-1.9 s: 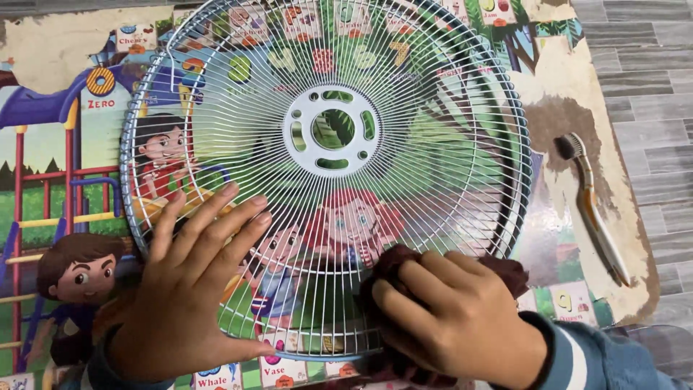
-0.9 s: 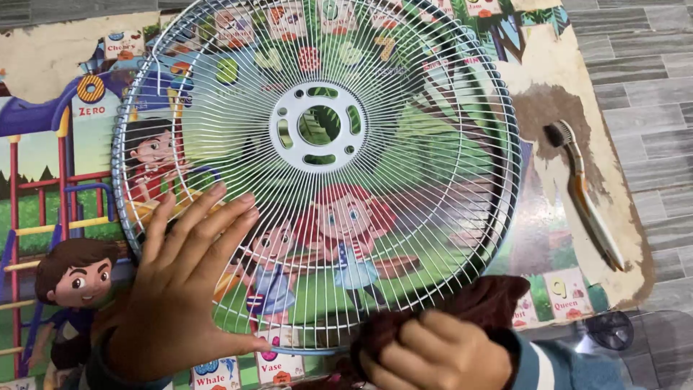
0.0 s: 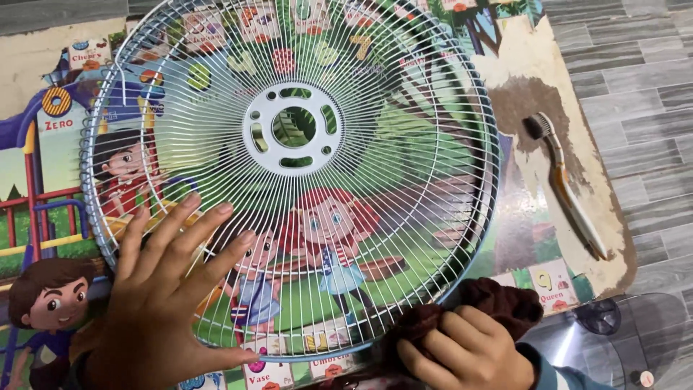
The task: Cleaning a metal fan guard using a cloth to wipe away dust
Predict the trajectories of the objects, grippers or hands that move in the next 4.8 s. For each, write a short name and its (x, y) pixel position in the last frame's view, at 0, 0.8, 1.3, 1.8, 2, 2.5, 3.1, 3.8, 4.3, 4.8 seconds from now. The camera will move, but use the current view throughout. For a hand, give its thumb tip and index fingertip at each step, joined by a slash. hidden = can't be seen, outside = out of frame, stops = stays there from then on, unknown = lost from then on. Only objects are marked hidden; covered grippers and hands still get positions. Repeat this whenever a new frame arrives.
dark maroon cloth: (471, 314) (384, 296) (475, 316) (458, 312) (448, 312) (378, 247) (431, 293) (457, 266) (438, 244) (496, 277)
left hand: (252, 361)/(251, 242) (257, 357)/(255, 242) (255, 362)/(255, 245) (256, 359)/(258, 247) (259, 357)/(258, 244) (262, 357)/(256, 245) (262, 355)/(257, 245) (264, 370)/(258, 255) (263, 335)/(257, 254) (240, 285)/(253, 254)
right hand: (410, 337)/(399, 333) (313, 207)/(330, 182) (408, 343)/(413, 317) (432, 308)/(428, 299) (411, 287)/(413, 265) (287, 158)/(285, 133) (407, 236)/(392, 205) (416, 206)/(407, 181) (354, 181)/(347, 157) (477, 234)/(484, 204)

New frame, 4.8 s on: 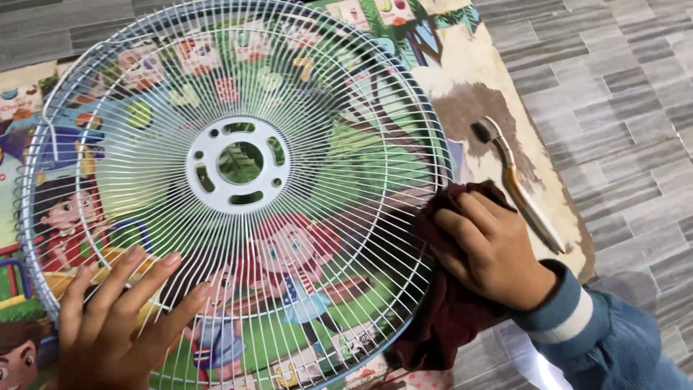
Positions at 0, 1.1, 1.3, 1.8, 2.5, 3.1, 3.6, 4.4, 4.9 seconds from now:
round wire fan guard: (236, 193) (230, 195) (229, 194) (238, 197) (234, 196) (239, 199) (231, 200) (241, 194) (224, 211)
dark maroon cloth: (449, 287) (431, 303) (453, 293) (411, 304) (425, 302) (420, 289) (407, 278) (461, 291) (469, 293)
left hand: (192, 321)/(201, 289) (182, 333)/(195, 293) (182, 341)/(192, 295) (185, 339)/(201, 297) (185, 346)/(197, 296) (197, 352)/(205, 299) (213, 389)/(202, 299) (313, 178)/(263, 182) (288, 245)/(234, 207)
right hand: (429, 244)/(431, 214) (386, 277)/(378, 250) (431, 308)/(425, 284) (348, 256)/(344, 231) (400, 266)/(393, 238) (369, 238)/(360, 204) (359, 221)/(340, 187) (476, 263)/(452, 212) (496, 273)/(471, 233)

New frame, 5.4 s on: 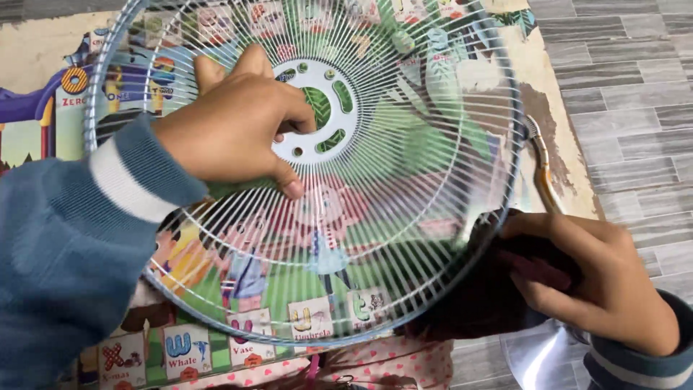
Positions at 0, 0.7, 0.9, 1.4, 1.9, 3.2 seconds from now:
round wire fan guard: (304, 141) (295, 160) stops
dark maroon cloth: (493, 287) (425, 272) (391, 269) (428, 229) (385, 274) (413, 304)
left hand: (300, 202)/(307, 138) (307, 200)/(305, 147) (302, 179)/(307, 148) (294, 154)/(304, 141) (290, 150)/(298, 144) (296, 152)/(294, 154)
right hand: (531, 286)/(514, 234) (412, 240)/(413, 181) (339, 195)/(338, 156) (303, 266)/(293, 236) (299, 216)/(280, 189) (312, 354)/(304, 346)

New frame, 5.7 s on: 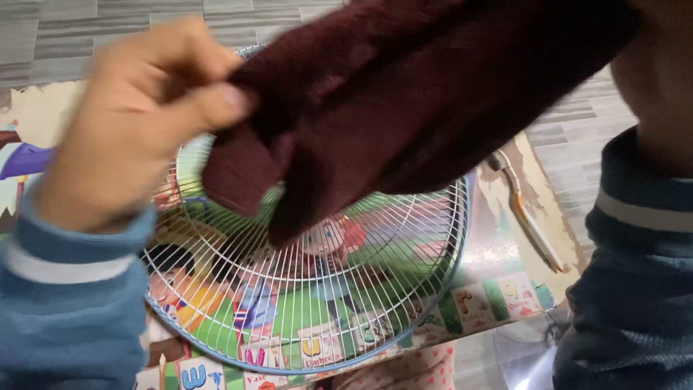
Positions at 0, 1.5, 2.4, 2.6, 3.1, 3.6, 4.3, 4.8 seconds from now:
round wire fan guard: (298, 211) (298, 211) (298, 211) (298, 211) (298, 211) (298, 211) (270, 170) (294, 171)
dark maroon cloth: (406, 103) (408, 94) (348, 173) (345, 147) (464, 153) (546, 229) (390, 253) (394, 269)
left hand: (242, 114)/(236, 99) outside (377, 119)/(365, 39) (327, 85)/(329, 38) (365, 97)/(371, 52) (285, 165)/(295, 158) (294, 170)/(297, 170) (288, 172)/(294, 175)
right hand: outside/(606, 12) (628, 28)/(634, 31) (462, 110)/(403, 48) (401, 157)/(432, 41) (572, 121)/(471, 32) (511, 250)/(524, 162) (332, 259)/(333, 231) (311, 200)/(311, 178)

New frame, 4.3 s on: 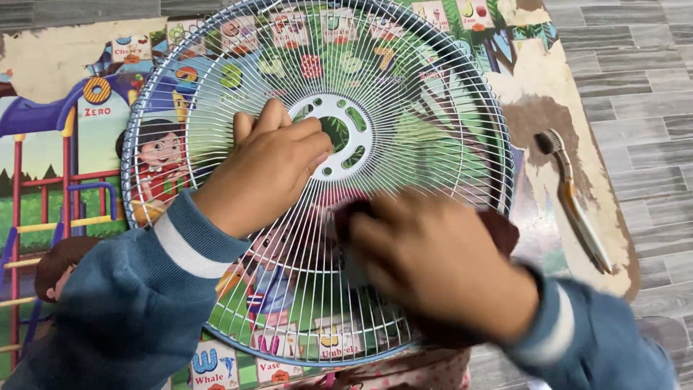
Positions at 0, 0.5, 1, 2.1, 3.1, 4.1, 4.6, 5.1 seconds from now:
round wire fan guard: (319, 171) (347, 174) (339, 168) (330, 165) (344, 169) (338, 170) (340, 173) (344, 170)
dark maroon cloth: (433, 260) (438, 280) (450, 317) (449, 312) (460, 304) (454, 278) (501, 316) (451, 249)
left hand: (327, 157)/(329, 155) (319, 158)/(325, 161) (327, 159)/(327, 162) (325, 160)/(324, 162) (330, 162)/(325, 160) (326, 161)/(323, 161) (324, 167)/(322, 168) (326, 165)/(328, 159)
right hand: (366, 261)/(369, 230) (347, 194)/(348, 170) (385, 342)/(361, 343) (411, 326)/(411, 314) (417, 269)/(428, 240) (380, 201)/(380, 166) (469, 268)/(478, 249) (362, 177)/(361, 148)

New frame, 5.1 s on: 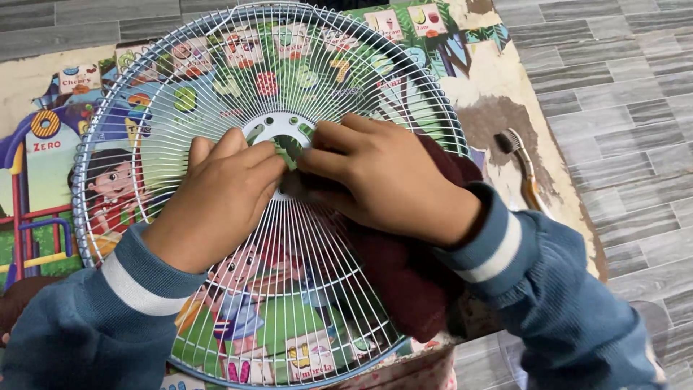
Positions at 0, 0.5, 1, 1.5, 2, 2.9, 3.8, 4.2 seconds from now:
round wire fan guard: (273, 190) (273, 193) (270, 189) (262, 196) (273, 185) (283, 200) stops
dark maroon cloth: (406, 255) (473, 287) (481, 297) (489, 289) (478, 304) (395, 287) (419, 298) (411, 310)
left hand: (282, 180)/(285, 174) (284, 184)/(290, 177) (302, 190)/(289, 176) (312, 194)/(270, 190) (299, 206)/(283, 177) (289, 188)/(287, 188) (295, 190)/(295, 185) (293, 189)/(297, 183)
right hand: (315, 190)/(310, 163) (462, 239)/(461, 205) (474, 241)/(473, 220) (497, 244)/(501, 221) (473, 277)/(478, 252) (303, 235)/(300, 205) (338, 372)/(314, 369) (342, 381)/(320, 373)

